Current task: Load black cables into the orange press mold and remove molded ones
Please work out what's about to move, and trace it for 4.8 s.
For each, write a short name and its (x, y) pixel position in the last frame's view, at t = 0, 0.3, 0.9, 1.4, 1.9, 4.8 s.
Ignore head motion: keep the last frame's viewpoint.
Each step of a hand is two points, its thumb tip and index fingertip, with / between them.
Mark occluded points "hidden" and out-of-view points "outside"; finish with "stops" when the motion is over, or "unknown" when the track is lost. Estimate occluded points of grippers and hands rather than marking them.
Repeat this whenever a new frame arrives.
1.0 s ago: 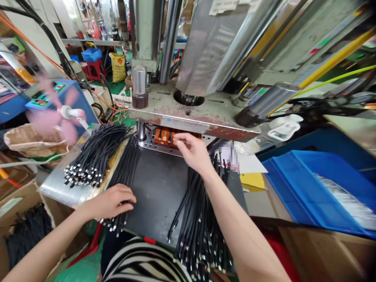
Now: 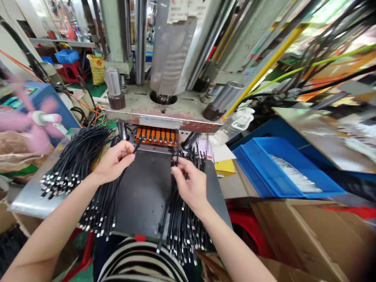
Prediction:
black cable: (120, 177) (149, 159) (137, 164) (132, 184) stops
black cable: (168, 200) (160, 165) (138, 164) (134, 183) stops
left hand: (134, 156)/(130, 156) (157, 158)/(158, 159) (133, 147)/(130, 150) (113, 154)/(111, 154) (113, 153)/(110, 150) (152, 124)/(148, 126)
right hand: (174, 168)/(174, 160) (160, 168)/(156, 165) (142, 187)/(145, 193) (142, 169)/(141, 170) (163, 150)/(161, 150) (170, 124)/(171, 127)

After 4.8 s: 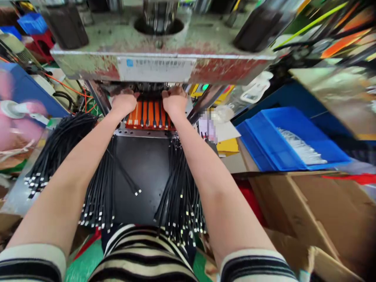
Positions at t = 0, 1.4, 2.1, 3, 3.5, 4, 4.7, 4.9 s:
first bunch of molded black cables: (150, 108) hidden (48, 148) hidden hidden hidden hidden hidden
black cable: (123, 172) (123, 172) (126, 165) (131, 99) (131, 109) (128, 119) (128, 112) (128, 112)
black cable: (126, 172) (126, 172) (128, 165) (133, 99) (137, 109) (134, 119) (133, 112) (133, 112)
right hand: (165, 89)/(166, 95) (176, 168)/(174, 164) (116, 162)/(117, 163) (129, 105)/(131, 111) (135, 107)/(132, 106) (136, 110)/(141, 109) (180, 149)/(184, 154) (183, 147)/(185, 152)

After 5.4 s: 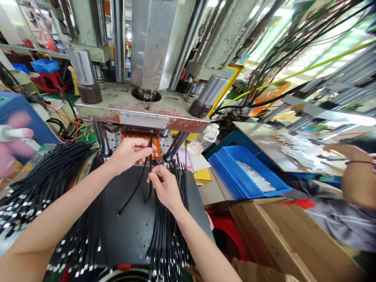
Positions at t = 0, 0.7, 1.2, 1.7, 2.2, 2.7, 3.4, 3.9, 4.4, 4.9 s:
black cable: (140, 180) (138, 140) (134, 143) (133, 149) (134, 143) stops
black cable: (150, 172) (141, 141) (138, 143) (138, 149) (138, 143) stops
black cable: hidden hidden hidden hidden (96, 214) (119, 202) (149, 140) (142, 141) (142, 148) (144, 145)
black cable: hidden hidden hidden hidden (169, 209) (142, 202) (151, 141) (147, 142) (147, 149) (148, 145)
left hand: (155, 151)/(153, 152) (152, 138)/(152, 130) (135, 162)/(140, 151) (142, 131)/(141, 129) (94, 177)/(86, 182) (135, 164)/(137, 169) (158, 126)/(161, 122) (144, 165)/(149, 154) (150, 132)/(148, 129) (100, 163)/(93, 162)
right hand: (149, 173)/(149, 177) (137, 144)/(139, 148) (138, 141)/(136, 138) (138, 142)/(141, 142) (167, 182)/(170, 187) (140, 180)/(139, 180) (144, 149)/(147, 153) (146, 142)/(145, 138) (146, 144)/(149, 144) (163, 180)/(167, 183)

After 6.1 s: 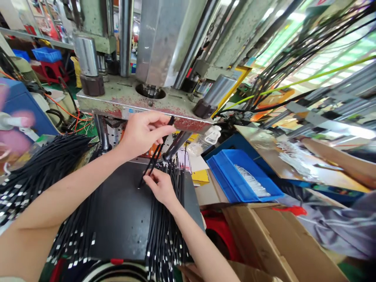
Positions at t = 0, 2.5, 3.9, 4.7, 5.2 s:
black cable: (154, 154) (153, 143) hidden hidden hidden
black cable: (157, 156) (158, 144) hidden hidden hidden
left hand: (176, 129)/(168, 130) (65, 257)/(50, 270) (58, 201)/(66, 192) (103, 147)/(95, 145) (102, 152)/(97, 154)
right hand: (145, 175)/(144, 178) (170, 267)/(171, 261) (213, 226)/(214, 219) (167, 173)/(169, 178) (170, 167)/(167, 169)

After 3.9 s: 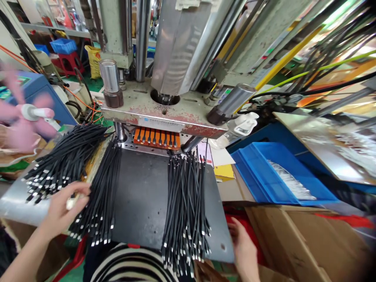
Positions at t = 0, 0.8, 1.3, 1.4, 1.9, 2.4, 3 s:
black cable: hidden (112, 184) (114, 182) (116, 183) (162, 178) (127, 175) (125, 184)
black cable: hidden (181, 207) (179, 201) (173, 204) (169, 180) (129, 174) (127, 184)
left hand: (97, 194)/(100, 187) (124, 149)/(117, 147) (125, 157)/(121, 158) (135, 163)/(131, 163) (183, 173)/(169, 172) (113, 147)/(109, 153) (108, 152)/(101, 145)
right hand: (230, 223)/(232, 216) (183, 172)/(185, 176) (186, 170)/(183, 170) (179, 174)/(175, 172) (170, 171)/(169, 172) (141, 199)/(144, 203) (205, 166)/(203, 168)

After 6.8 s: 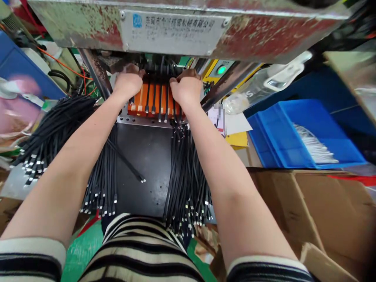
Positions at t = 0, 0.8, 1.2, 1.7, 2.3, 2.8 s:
second bunch of molded black cables: (156, 92) (157, 120) (148, 116) (90, 102) outside (49, 136)
left hand: (144, 70)/(140, 71) (173, 114)/(170, 116) (163, 129)/(157, 118) unknown
right hand: (172, 74)/(174, 80) (179, 111)/(173, 111) (170, 134)/(167, 128) (245, 152)/(234, 151) (161, 165)/(157, 159) (116, 151)/(117, 151)

